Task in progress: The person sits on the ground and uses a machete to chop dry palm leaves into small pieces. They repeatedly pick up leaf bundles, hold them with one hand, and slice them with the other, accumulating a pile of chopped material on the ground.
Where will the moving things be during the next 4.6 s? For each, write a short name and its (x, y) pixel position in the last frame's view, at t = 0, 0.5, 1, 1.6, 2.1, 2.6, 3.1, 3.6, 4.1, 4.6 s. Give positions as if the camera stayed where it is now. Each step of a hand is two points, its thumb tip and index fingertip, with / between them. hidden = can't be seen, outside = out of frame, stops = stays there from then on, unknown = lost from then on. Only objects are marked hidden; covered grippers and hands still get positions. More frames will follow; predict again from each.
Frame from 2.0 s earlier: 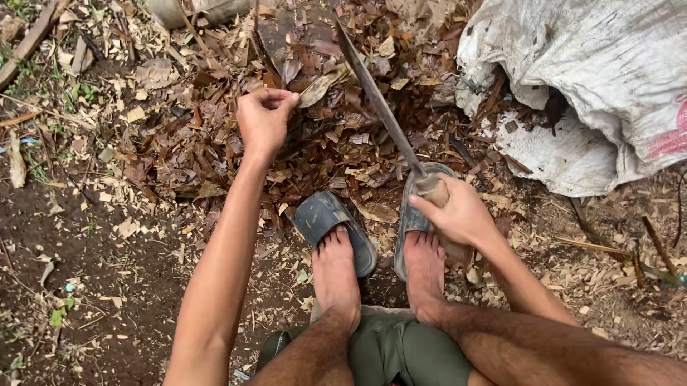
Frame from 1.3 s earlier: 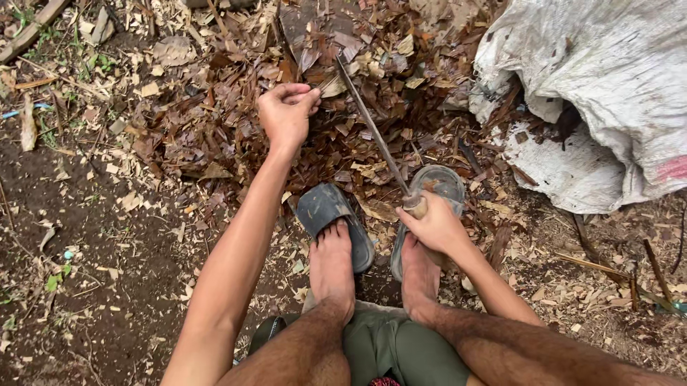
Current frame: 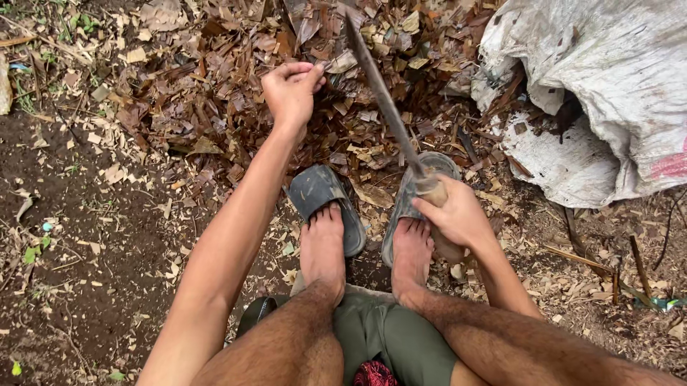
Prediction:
machete with wooden handle: (404, 142) (395, 154) (376, 192) (376, 192) (376, 192) (373, 184) (394, 204) (441, 194) (472, 203) (480, 184)
small pale leaf piece: (340, 63) (330, 66) (355, 88) (355, 88) (355, 88) (355, 88) hidden hidden hidden hidden
dark leaf strip: hidden hidden hidden hidden hidden hidden hidden (168, 45) (156, 53) (143, 61)
yellow dry palm leaf: (372, 194) (372, 194) (372, 194) (372, 194) (372, 194) (372, 194) (372, 194) (372, 194) (381, 205) (395, 156)
left hand: (320, 64)/(316, 64) (306, 61)/(306, 64) (326, 110)/(317, 95) (345, 114)/(340, 99) (319, 111)/(320, 103) (300, 150)/(290, 141) (273, 124)/(284, 110) (132, 58)/(122, 49) (350, 196)/(357, 187) (351, 177)/(350, 172)
right hand: (418, 205)/(423, 202) (410, 211)/(414, 209) (402, 241)/(420, 226) (435, 245)/(426, 225) (395, 249)/(408, 229) (391, 235)/(417, 201) (429, 275)/(419, 236) (432, 257)/(443, 246) (444, 247)/(452, 239) (453, 225)/(463, 211)

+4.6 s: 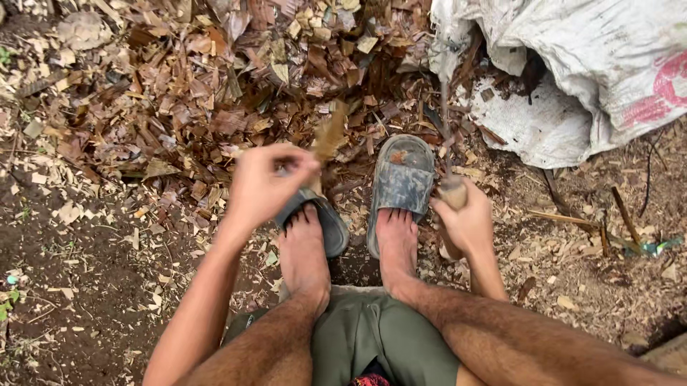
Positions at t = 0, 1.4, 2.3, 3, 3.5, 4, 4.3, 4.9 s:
machete with wooden handle: (448, 145) (340, 190) (402, 125) (411, 112) (414, 111) (417, 114) (396, 130) (405, 111)
yellow dry palm leaf: (330, 134) (93, 85) (316, 37) (302, 50) (308, 45) (308, 42) (307, 41) (303, 46)
left hand: (306, 166)/(306, 161) (92, 74)/(108, 72) (283, 70)/(280, 65) (285, 87)/(295, 88) (276, 79)/(280, 81) (273, 75)/(279, 76) stops
right hand: (430, 194)/(439, 177) (387, 233)/(385, 209) (404, 195)/(419, 173) (418, 190)/(434, 164) (418, 169)/(422, 158) (426, 172)/(427, 170) (411, 185)/(414, 184) (411, 181)/(414, 179)

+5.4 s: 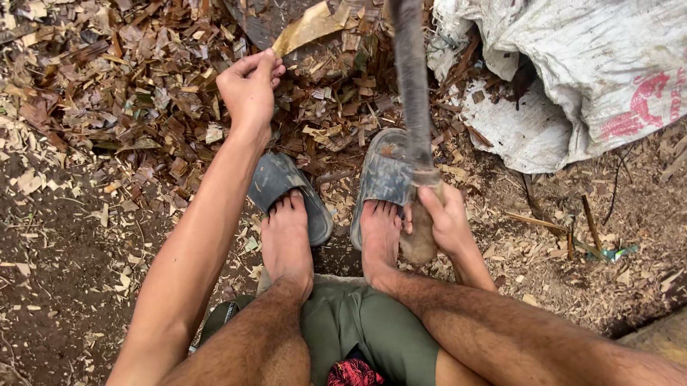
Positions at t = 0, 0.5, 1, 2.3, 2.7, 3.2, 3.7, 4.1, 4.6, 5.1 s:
machete with wooden handle: (416, 123) (409, 116) (399, 123) (371, 119) (418, 109) (376, 117) (373, 127) (369, 128) (365, 129) (362, 119)
yellow dry palm leaf: (309, 27) (310, 24) (302, 25) (298, 27) (304, 33) (296, 26) (303, 32) (307, 42) stops
left hand: (269, 51)/(274, 52) (270, 50)/(275, 50) (268, 47)/(274, 50) (271, 50)/(275, 50) (275, 54)/(276, 50) (276, 49)/(275, 46) (301, 78)/(298, 50) (300, 69)/(298, 52) (304, 64)/(299, 53) (302, 68)/(297, 58)
right hand: (421, 186)/(409, 190) (417, 177)/(408, 184) (414, 177)/(400, 188) (376, 177)/(385, 177) (401, 183)/(405, 175) (382, 183)/(398, 156) (385, 188)/(400, 165) (380, 175)/(390, 169) (378, 185)/(389, 182) (369, 174)/(382, 174)

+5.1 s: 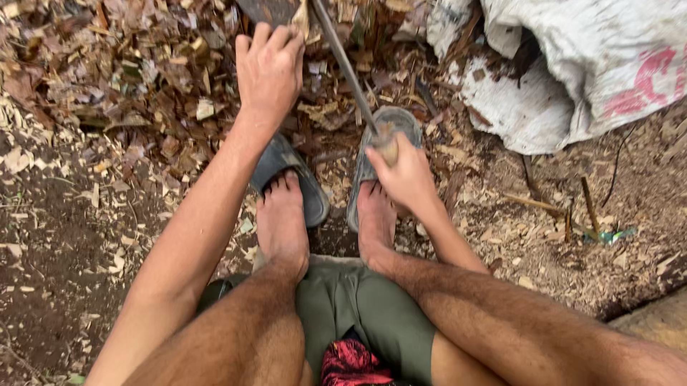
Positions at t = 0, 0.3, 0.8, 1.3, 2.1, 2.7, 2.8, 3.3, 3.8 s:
machete with wooden handle: (361, 102) (356, 73) (382, 104) (388, 95) (372, 107) (372, 113) (381, 101) (370, 101) (376, 106)
yellow dry palm leaf: (302, 18) (299, 17) (304, 16) (299, 13) (296, 15) (294, 21) (299, 2) (273, 10) (214, 52)
left hand: (299, 48)/(293, 38) (295, 45)/(292, 35) (290, 45)/(287, 35) (296, 51)/(288, 32) (278, 28)/(269, 29) (275, 30)/(271, 29) (274, 27)/(268, 28) (261, 27)/(257, 30) (202, 85)/(189, 74)
right hand: (368, 159)/(382, 159) (362, 114)/(372, 121) (382, 171)/(395, 156) (393, 160)/(400, 148) (389, 169)/(397, 167) (395, 173)/(400, 164) (391, 173)/(400, 159) (382, 158)/(389, 157) (378, 153)/(394, 158)

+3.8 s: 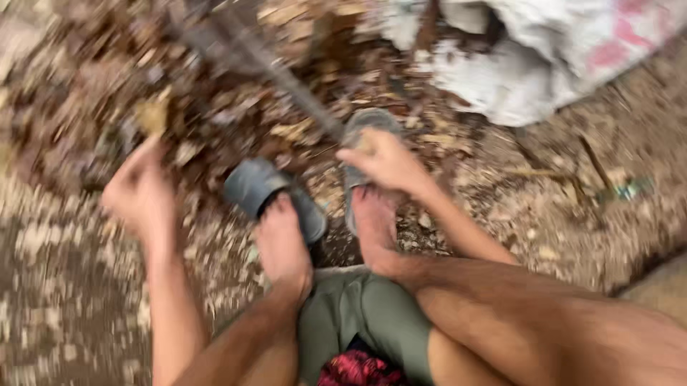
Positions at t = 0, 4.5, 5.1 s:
machete with wooden handle: (320, 113) (604, 115) (604, 115)
bundle of brown palm leaves: hidden (442, 81) (466, 109)
left hand: (152, 147)/(140, 140) outside (463, 108)/(446, 104)
right hand: (336, 158)/(357, 156) (460, 60)/(450, 61) (455, 128)/(456, 116)

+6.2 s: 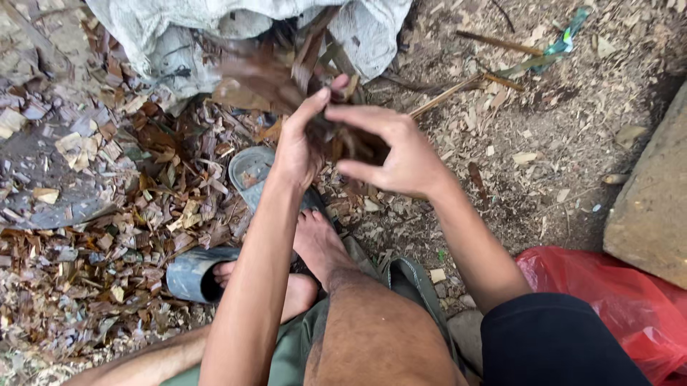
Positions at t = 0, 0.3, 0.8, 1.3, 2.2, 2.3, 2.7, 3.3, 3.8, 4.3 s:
bundle of brown palm leaves: (311, 102) (302, 106) (294, 124) (260, 84) (420, 94) (380, 87) (302, 81) (298, 112) (273, 110) (223, 157)
loose brown leaf strips: hidden hidden (420, 53) (352, 53) hidden hidden hidden hidden hidden hidden
left hand: (316, 94)/(342, 81) (315, 105)/(336, 82) (282, 99)/(310, 88) (241, 60)/(276, 49) (396, 121)/(370, 93) (400, 120)/(385, 92) (338, 93)/(321, 69) (295, 121)/(282, 97) (279, 89)/(238, 49) (220, 145)/(245, 87)
right hand: (342, 171)/(334, 113) (335, 142)/(341, 86) (410, 55)/(410, 46) (353, 107)/(392, 23) (411, 125)/(411, 86) (381, 128)/(376, 91) (321, 163)/(348, 69) (331, 109)/(291, 74) (270, 99)/(266, 86) (280, 128)/(248, 52)

